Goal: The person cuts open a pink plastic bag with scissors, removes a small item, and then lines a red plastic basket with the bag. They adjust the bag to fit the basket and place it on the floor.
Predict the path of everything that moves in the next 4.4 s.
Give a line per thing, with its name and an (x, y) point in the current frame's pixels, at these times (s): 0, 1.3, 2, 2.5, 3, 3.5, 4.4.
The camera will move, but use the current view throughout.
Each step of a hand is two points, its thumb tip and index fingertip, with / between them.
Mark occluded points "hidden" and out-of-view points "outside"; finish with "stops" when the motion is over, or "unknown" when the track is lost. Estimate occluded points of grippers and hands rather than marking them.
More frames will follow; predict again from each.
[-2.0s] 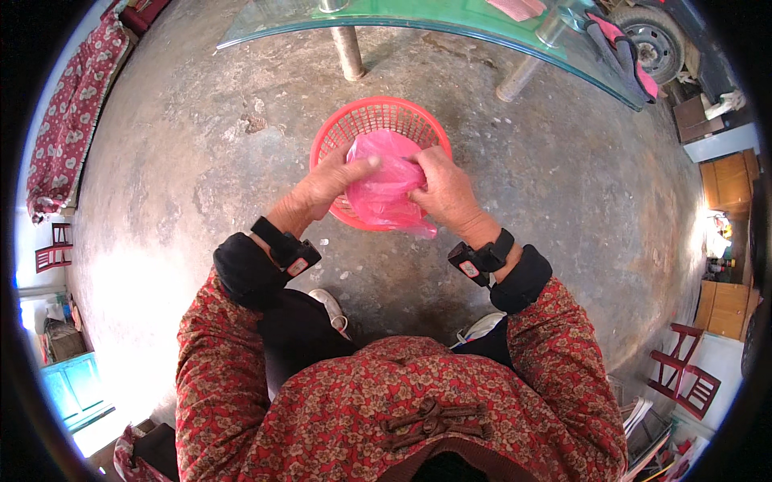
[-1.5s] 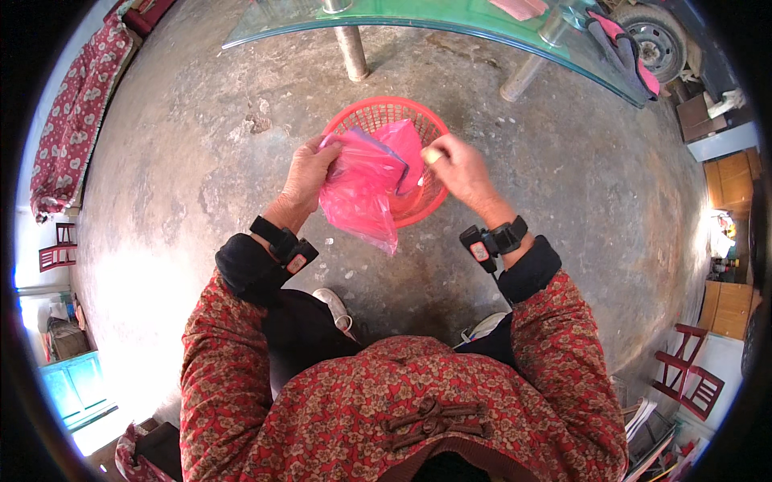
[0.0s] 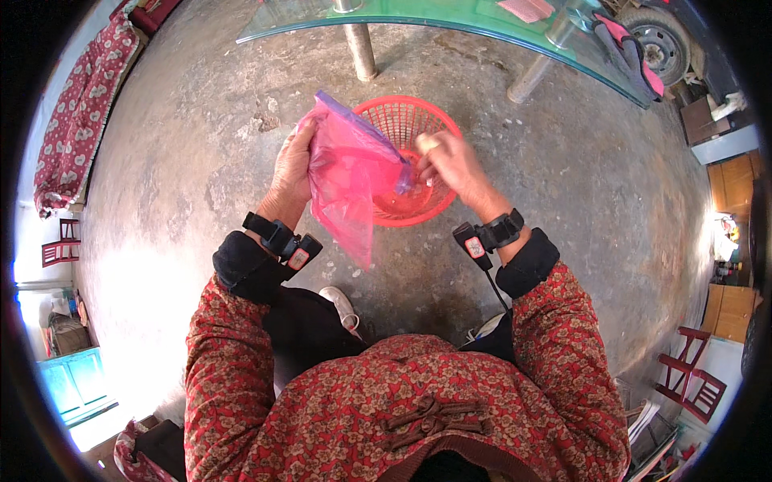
pink plastic bag: (350, 175) (391, 175) (384, 146) (432, 160) (423, 157) (423, 163) (403, 142)
left hand: (313, 121)/(326, 115) (311, 139)/(298, 142) (353, 137)/(365, 135) (396, 152)/(380, 137) (354, 140)/(363, 138) (329, 137)/(334, 137) (342, 130)/(359, 129)
right hand: (422, 143)/(422, 152) (461, 158)/(463, 156) (456, 135)/(446, 143) (448, 141)/(438, 135) (479, 127)/(471, 119) (484, 120)/(477, 116) (500, 117)/(497, 117)

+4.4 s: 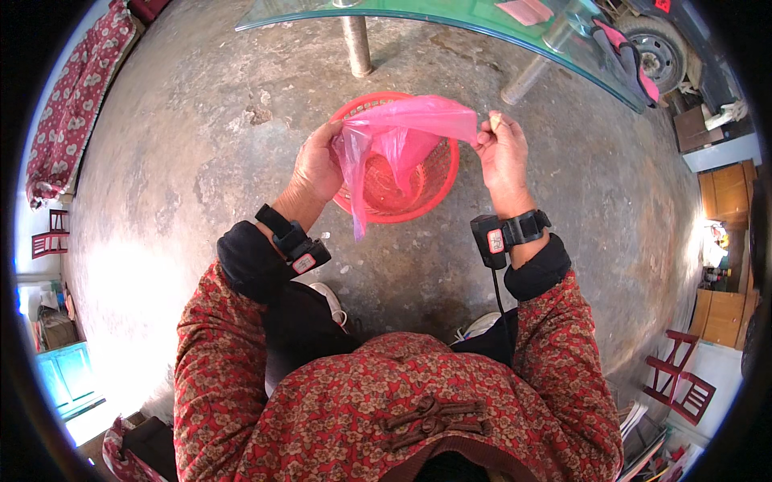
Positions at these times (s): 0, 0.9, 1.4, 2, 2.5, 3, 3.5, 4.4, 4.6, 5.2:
pink plastic bag: (398, 135) (399, 136) (412, 147) (410, 146) (407, 169) (398, 177) (394, 169) (394, 175) (392, 140) (393, 141)
left hand: (337, 121)/(354, 120) (412, 172)/(414, 177) (408, 179)/(407, 181) (404, 155)/(408, 159) (400, 155)/(404, 157) (385, 145)/(391, 145) (368, 126)/(374, 133) (389, 143)/(395, 146) (399, 152)/(402, 153) (404, 171)/(409, 170)
right hand: (496, 115)/(492, 114) (424, 141)/(414, 149) (425, 143)/(421, 163) (400, 174)/(416, 168) (419, 144)/(420, 152) (435, 133)/(427, 137) (412, 159)/(415, 157) (410, 163)/(423, 160) (404, 172)/(420, 166) (415, 148)/(411, 151)

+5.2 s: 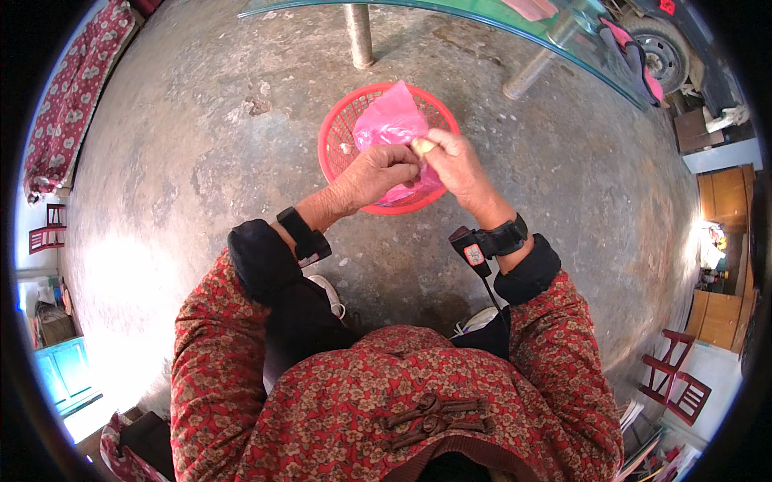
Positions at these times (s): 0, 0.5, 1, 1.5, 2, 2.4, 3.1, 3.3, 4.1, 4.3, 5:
pink plastic bag: (394, 133) (463, 139) (453, 128) (450, 138) (475, 141) (423, 115) (401, 144) (384, 117) (339, 168) (290, 178) (282, 186)
left hand: (406, 163)/(410, 162) (407, 140)/(405, 95) (385, 98)/(383, 102) (377, 118)/(381, 112) (390, 139)/(398, 134) (355, 93)/(370, 93) (323, 113)/(340, 110) (298, 103)/(317, 98) (275, 198)/(287, 199) (235, 210)/(245, 206) (218, 199)/(227, 193)
right hand: (418, 140)/(413, 143) (532, 105)/(518, 86) (565, 105)/(559, 97) (578, 96)/(570, 94) (589, 84)/(580, 79) (471, 166)/(457, 177) (463, 134)/(458, 130) (452, 151)/(453, 144) (399, 168)/(402, 165) (350, 180)/(355, 175) (343, 146)/(345, 153)

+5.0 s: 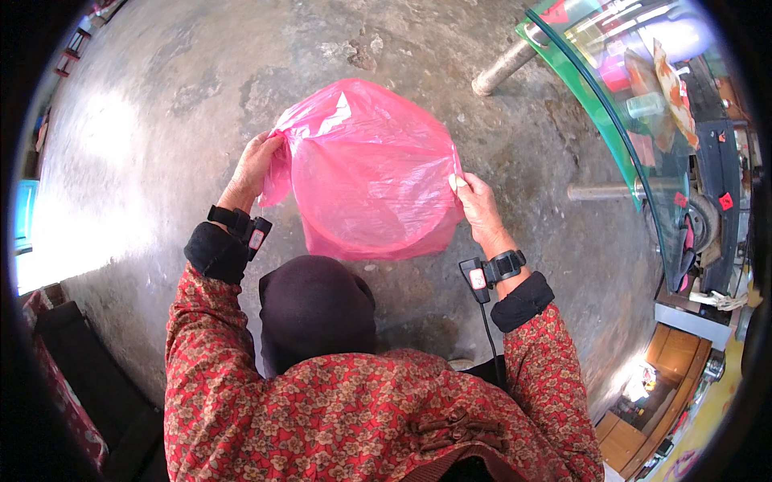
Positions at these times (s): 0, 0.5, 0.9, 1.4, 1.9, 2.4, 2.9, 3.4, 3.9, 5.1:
pink plastic bag: (368, 171) (389, 158) (417, 167) (416, 170) (427, 210) (433, 211) (437, 210) (438, 212) (486, 183) (583, 282)
left hand: (282, 137)/(293, 135) (295, 70)/(307, 71) (356, 85)/(362, 88) (370, 68)/(372, 67) (498, 185)/(495, 187) (500, 201)/(501, 201) (496, 191)/(499, 191) (498, 190)/(498, 199) (579, 123)/(574, 133) (579, 215)/(578, 220)
right hand: (454, 176)/(447, 179) (516, 186)/(508, 181) (556, 198)/(548, 189) (567, 206)/(561, 198) (513, 203)/(519, 201) (500, 217)/(514, 220) (528, 213)/(524, 213) (533, 214)/(531, 213) (569, 220)/(565, 210) (636, 283)/(630, 268)

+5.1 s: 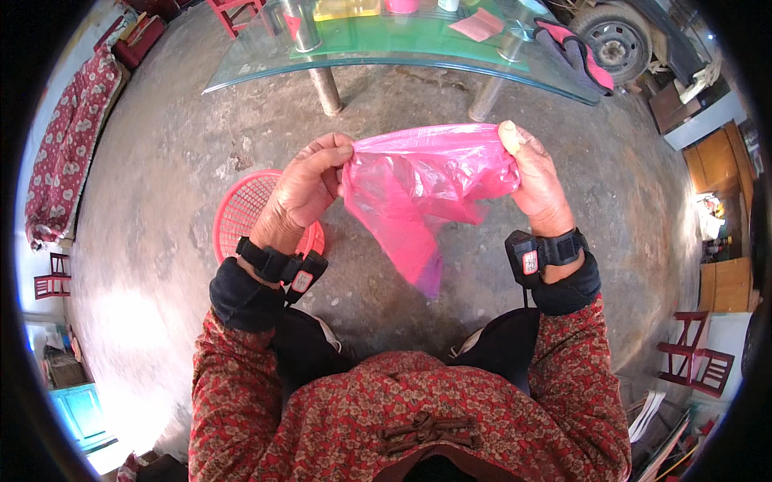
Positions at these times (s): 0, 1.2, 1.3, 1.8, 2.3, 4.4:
pink plastic bag: (422, 187) (397, 197) (401, 196) (406, 203) (399, 205) (387, 202)
left hand: (343, 148)/(351, 150) (379, 166)/(395, 171) (386, 173)/(402, 178) (391, 181)/(410, 184) (371, 166)/(390, 171) (354, 158)/(366, 157)
right hand: (503, 131)/(488, 125) (429, 159)/(417, 159) (424, 163)/(411, 160) (423, 160)/(414, 162) (405, 188)/(402, 179) (407, 186)/(409, 183)

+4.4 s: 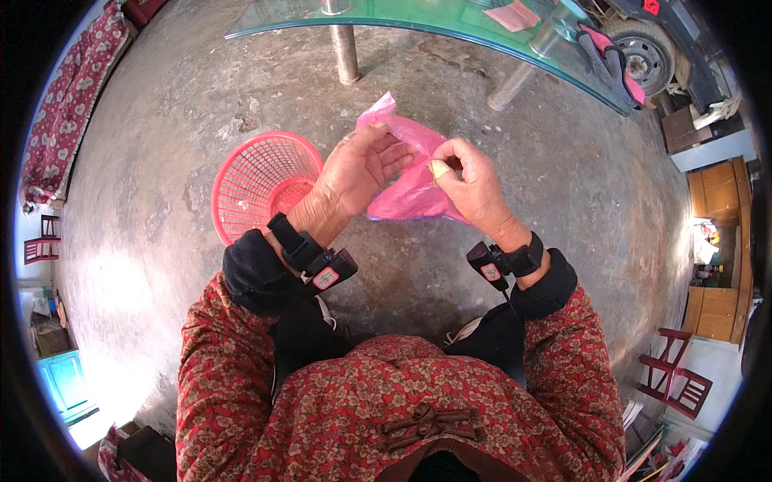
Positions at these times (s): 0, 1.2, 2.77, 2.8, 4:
pink plastic bag: (413, 178) (420, 190) (425, 193) (427, 193) (446, 170)
left hand: (384, 127)/(396, 128) (410, 153)/(422, 159) (410, 162)/(420, 163) (409, 164)/(418, 165) (401, 141)/(417, 141)
right hand: (434, 164)/(437, 161) (446, 151)/(442, 149) (462, 139)/(464, 140) (467, 137)/(468, 137) (498, 135)/(494, 138)

